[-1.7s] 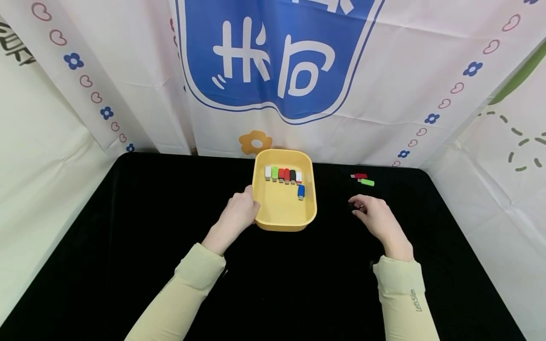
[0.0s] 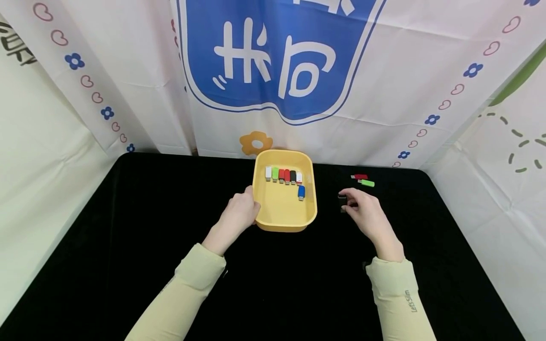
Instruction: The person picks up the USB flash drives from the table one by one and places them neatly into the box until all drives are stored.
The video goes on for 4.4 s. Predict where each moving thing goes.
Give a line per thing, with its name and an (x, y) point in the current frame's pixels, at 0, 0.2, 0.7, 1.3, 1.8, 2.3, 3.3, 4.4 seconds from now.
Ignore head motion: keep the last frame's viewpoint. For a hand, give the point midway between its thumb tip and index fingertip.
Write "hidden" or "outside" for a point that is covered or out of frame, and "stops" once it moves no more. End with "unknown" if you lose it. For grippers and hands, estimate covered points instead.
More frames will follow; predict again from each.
black USB flash drive: (343, 203) (341, 201) (338, 198) (332, 192) (324, 187) (313, 189) (303, 189) (295, 192)
right hand: (334, 200) (332, 199) (329, 196) (324, 190) (315, 186) (304, 188) (292, 189) (285, 192)

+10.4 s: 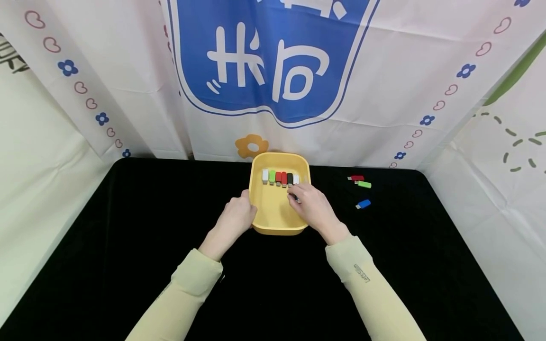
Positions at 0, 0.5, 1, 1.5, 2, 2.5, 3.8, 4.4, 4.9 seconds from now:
blue USB flash drive: (363, 204) (363, 204) (363, 204) (363, 204) (363, 204) (360, 204) (352, 194) (343, 184) (328, 181)
right hand: (280, 195) (286, 204) (310, 197) (339, 193) (349, 200) (350, 204) (342, 197) (332, 185) (318, 183)

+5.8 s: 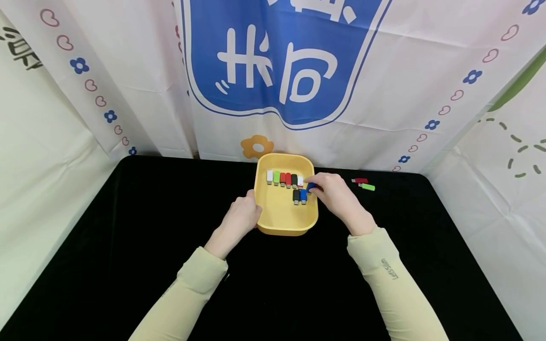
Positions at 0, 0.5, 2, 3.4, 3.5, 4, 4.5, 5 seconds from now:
blue USB flash drive: (311, 187) (301, 191) (290, 196) stops
right hand: (299, 187) (290, 192) (280, 196) (280, 195) (281, 195) (281, 197) stops

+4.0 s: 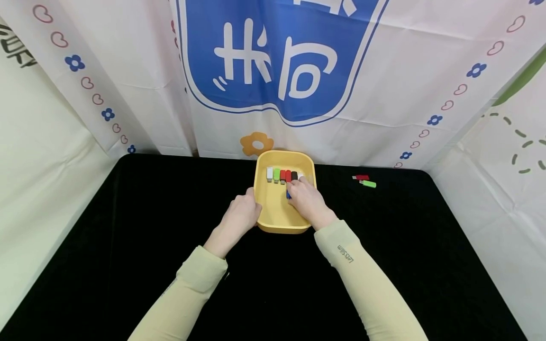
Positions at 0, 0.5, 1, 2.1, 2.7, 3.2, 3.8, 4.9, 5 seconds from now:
right hand: (281, 195) (282, 198) (282, 198) (282, 185) (306, 170) (337, 173) (355, 183) (359, 188) (358, 188)

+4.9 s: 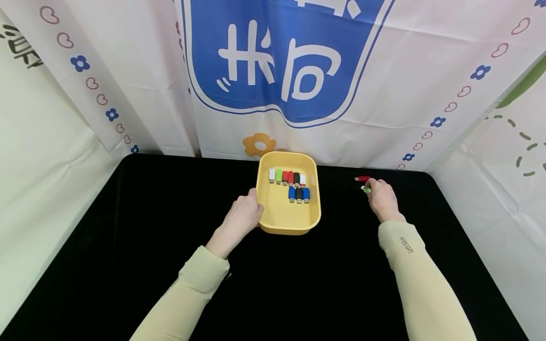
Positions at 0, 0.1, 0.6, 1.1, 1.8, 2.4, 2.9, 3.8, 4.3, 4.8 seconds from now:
green USB flash drive: (367, 189) (367, 189) (359, 178) (348, 171) (326, 165) (307, 172) (296, 177) (287, 190) (285, 193) (284, 194)
right hand: (361, 189) (361, 189) (349, 179) (339, 173) (317, 167) (297, 172) (286, 178) (277, 189) (275, 191) (273, 192)

